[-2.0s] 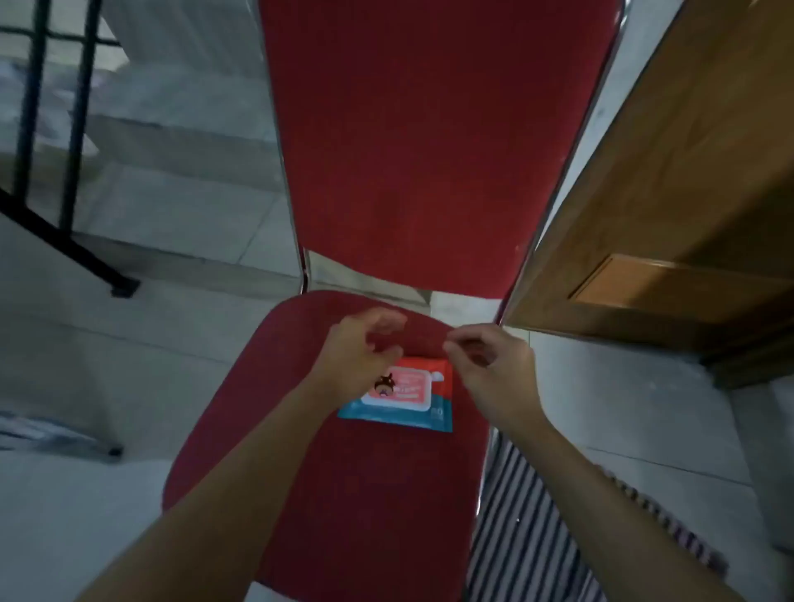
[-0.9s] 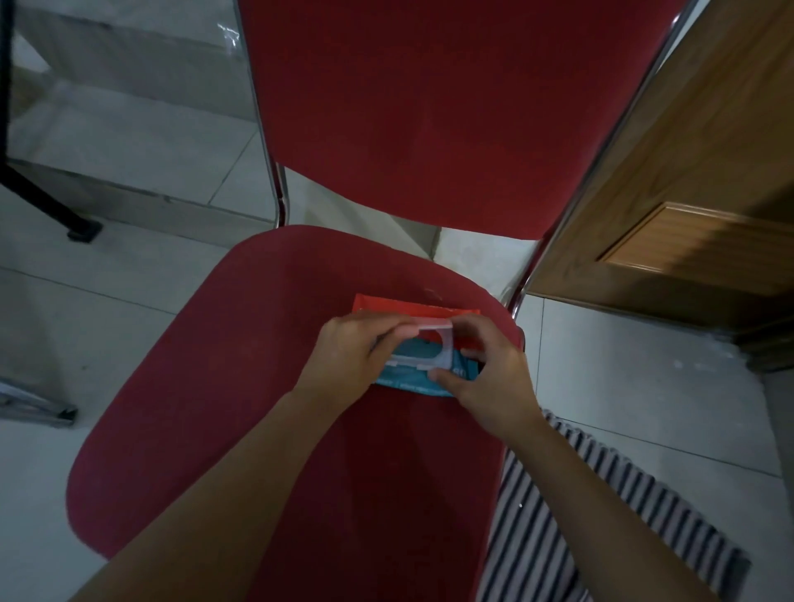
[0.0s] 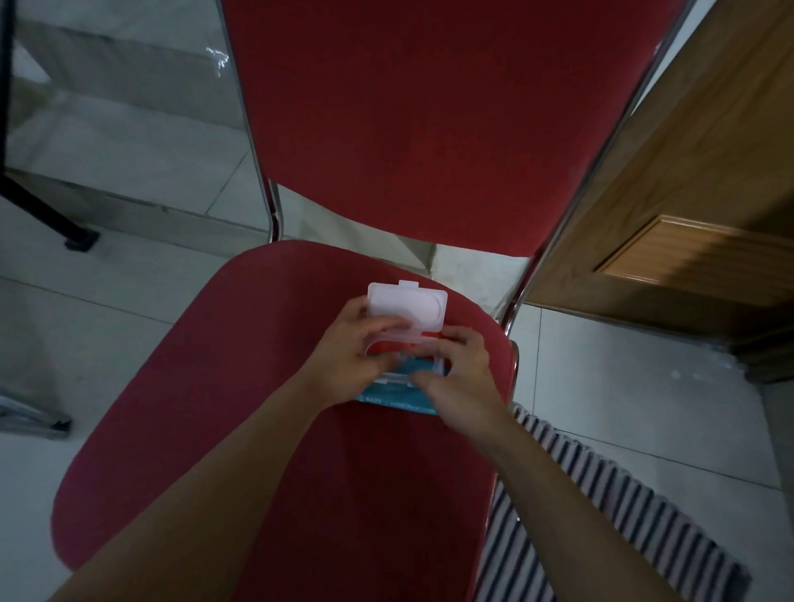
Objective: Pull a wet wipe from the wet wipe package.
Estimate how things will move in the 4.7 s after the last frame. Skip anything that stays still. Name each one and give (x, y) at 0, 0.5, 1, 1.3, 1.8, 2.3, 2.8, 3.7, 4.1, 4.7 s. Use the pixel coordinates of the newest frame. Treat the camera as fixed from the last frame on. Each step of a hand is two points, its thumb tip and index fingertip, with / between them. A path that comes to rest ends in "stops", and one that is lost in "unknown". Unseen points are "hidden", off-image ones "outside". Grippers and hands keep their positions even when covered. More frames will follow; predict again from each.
red and blue wet wipe package with flip lid: (404, 365) (390, 364) (388, 368) (394, 368) (390, 370) (400, 366) (402, 359) (407, 366) (406, 367) (449, 366)
white wet wipe: hidden hidden (393, 351) (412, 338) (397, 320) (468, 295) (475, 372) (474, 380) (474, 381) (623, 270)
left hand: (401, 354)/(408, 318) (369, 350)/(386, 328) (358, 357)/(385, 324) (364, 355)/(387, 323) (364, 353)/(385, 323) (365, 347)/(385, 320) (391, 327)/(404, 306) (408, 375)/(408, 350) (400, 377)/(403, 358) (678, 247)/(656, 265)
right hand: (409, 370)/(405, 353) (405, 360)/(406, 356) (409, 339)/(400, 337) (432, 322)/(423, 322) (390, 346)/(399, 323) (475, 285)/(469, 276) (474, 331)/(454, 330) (468, 345)/(452, 337) (470, 346)/(452, 337) (632, 258)/(618, 234)

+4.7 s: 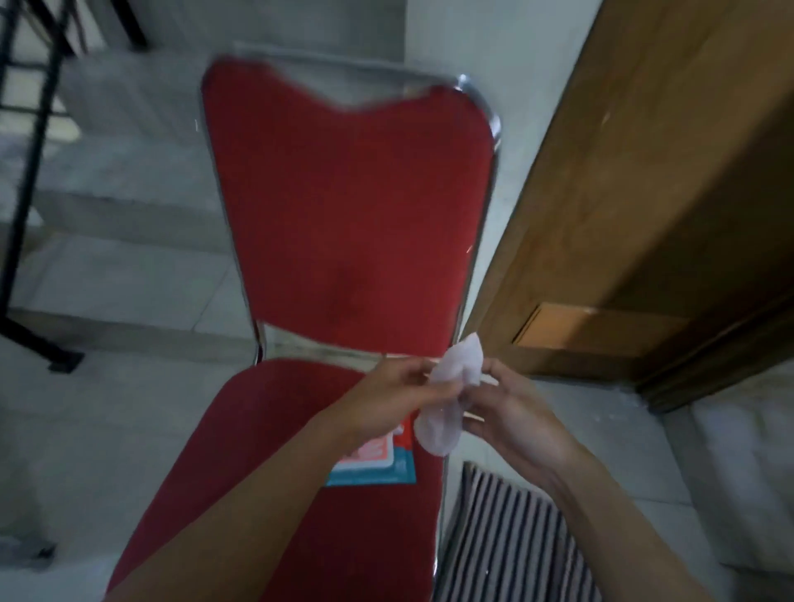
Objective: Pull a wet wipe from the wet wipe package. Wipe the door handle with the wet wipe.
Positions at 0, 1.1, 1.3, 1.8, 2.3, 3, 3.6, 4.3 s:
white wet wipe: (448, 395) hidden hidden outside outside outside outside outside

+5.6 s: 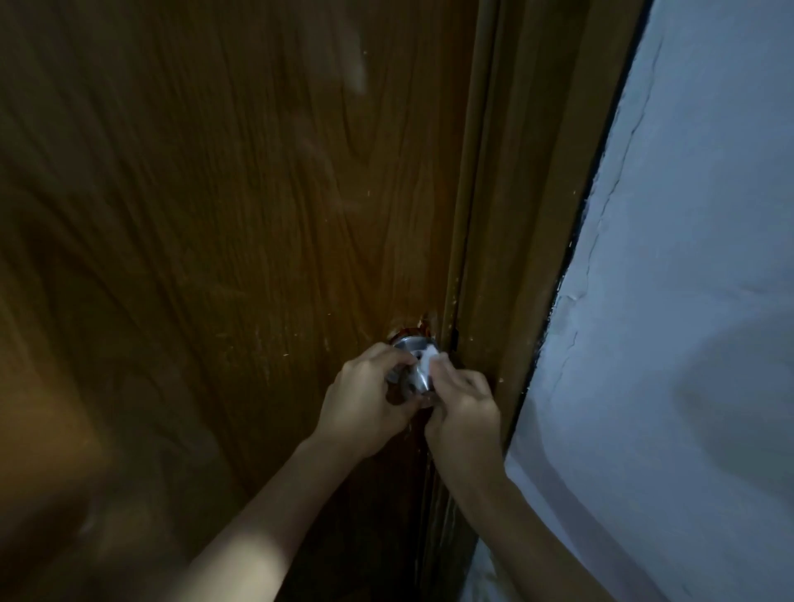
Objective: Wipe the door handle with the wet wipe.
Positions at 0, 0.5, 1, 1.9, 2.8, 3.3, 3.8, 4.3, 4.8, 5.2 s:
white wet wipe: (428, 360) (432, 357) (423, 379) (403, 428) (411, 386) (424, 385) (419, 407) (418, 393) (425, 415) (422, 422)
left hand: (424, 393)/(421, 349) (426, 397)/(419, 349) (425, 397)/(420, 352) (405, 434)/(399, 412) (396, 376)/(414, 356) (428, 382)/(419, 368) (425, 407)/(412, 387) (422, 401)/(410, 380) (424, 410)/(424, 391) (426, 411)/(416, 388)
right hand: (433, 401)/(429, 359) (435, 399)/(436, 351) (418, 399)/(423, 371) (410, 429)/(397, 429) (441, 391)/(434, 350) (432, 381)/(431, 348) (439, 390)/(435, 348) (433, 390)/(435, 349) (432, 396)/(430, 351) (432, 396)/(429, 351)

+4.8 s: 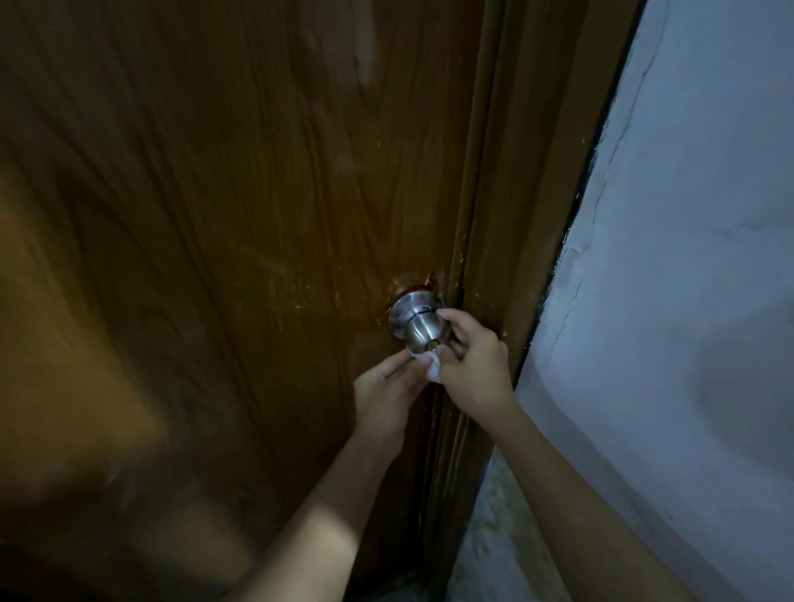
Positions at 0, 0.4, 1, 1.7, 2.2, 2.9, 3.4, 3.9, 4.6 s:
white wet wipe: (431, 366) (428, 373) (422, 341) (425, 283) (448, 295) (439, 303) (440, 296) (435, 305) hidden
left hand: (430, 361)/(430, 345) (432, 362)/(423, 341) (418, 349)/(420, 323) (426, 319)/(409, 265) (428, 323)/(411, 270) (423, 321)/(412, 272) (423, 324)/(411, 274) (426, 324)/(414, 269) (436, 336)/(424, 276)
right hand: (438, 349)/(437, 306) (438, 350)/(436, 308) (425, 338)/(430, 312) (431, 310)/(422, 291) (438, 313)/(427, 301) (432, 310)/(431, 290) (425, 321)/(427, 287) (422, 323)/(421, 298) (414, 340)/(421, 308)

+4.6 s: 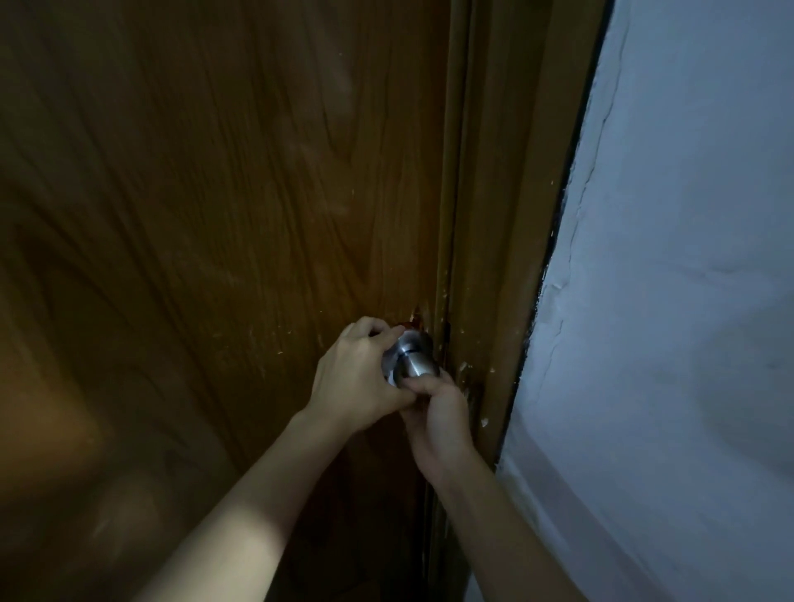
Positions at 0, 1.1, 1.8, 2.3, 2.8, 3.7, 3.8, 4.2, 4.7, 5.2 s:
white wet wipe: hidden (388, 378) (368, 356) (408, 336) (432, 329) (389, 351) (384, 374) (381, 395) (423, 333) (423, 336)
left hand: (422, 377)/(408, 315) (411, 382)/(402, 315) (365, 348)/(361, 322) (370, 372)/(400, 339) (385, 360)/(419, 331) (382, 433)/(389, 360) (389, 435)/(401, 376) (359, 382)/(372, 357) (395, 372)/(423, 344) (393, 373)/(416, 355)
right hand: (400, 382)/(407, 347) (383, 392)/(391, 367) (419, 366)/(419, 343) (402, 375)/(411, 351) (398, 384)/(411, 359) (400, 386)/(417, 355) (397, 384)/(417, 354) (401, 389)/(417, 358) stops

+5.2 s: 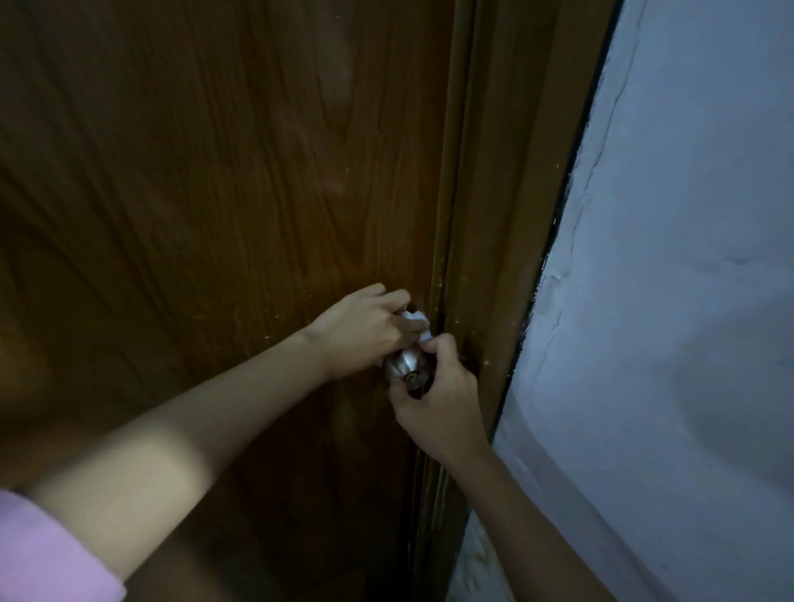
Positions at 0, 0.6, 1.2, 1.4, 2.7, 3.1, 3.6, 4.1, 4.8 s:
white wet wipe: (417, 324) (413, 325) (383, 328) (374, 336) hidden (369, 408) (382, 391) (404, 352) (386, 350)
left hand: (384, 361)/(408, 343) (393, 340)/(432, 320) (385, 393)/(383, 336) (383, 369)/(374, 334) (392, 369)/(398, 329) (395, 427)/(382, 363) (365, 397)/(383, 387) (374, 328)/(373, 331) (346, 337)/(345, 327)
right hand: (388, 379)/(410, 348) (378, 375)/(413, 348) (384, 367)/(413, 350) (382, 369)/(414, 351) (381, 370)/(397, 344) (398, 413)/(380, 404) (432, 374)/(420, 362) (449, 341)/(453, 333) (385, 366)/(391, 337)

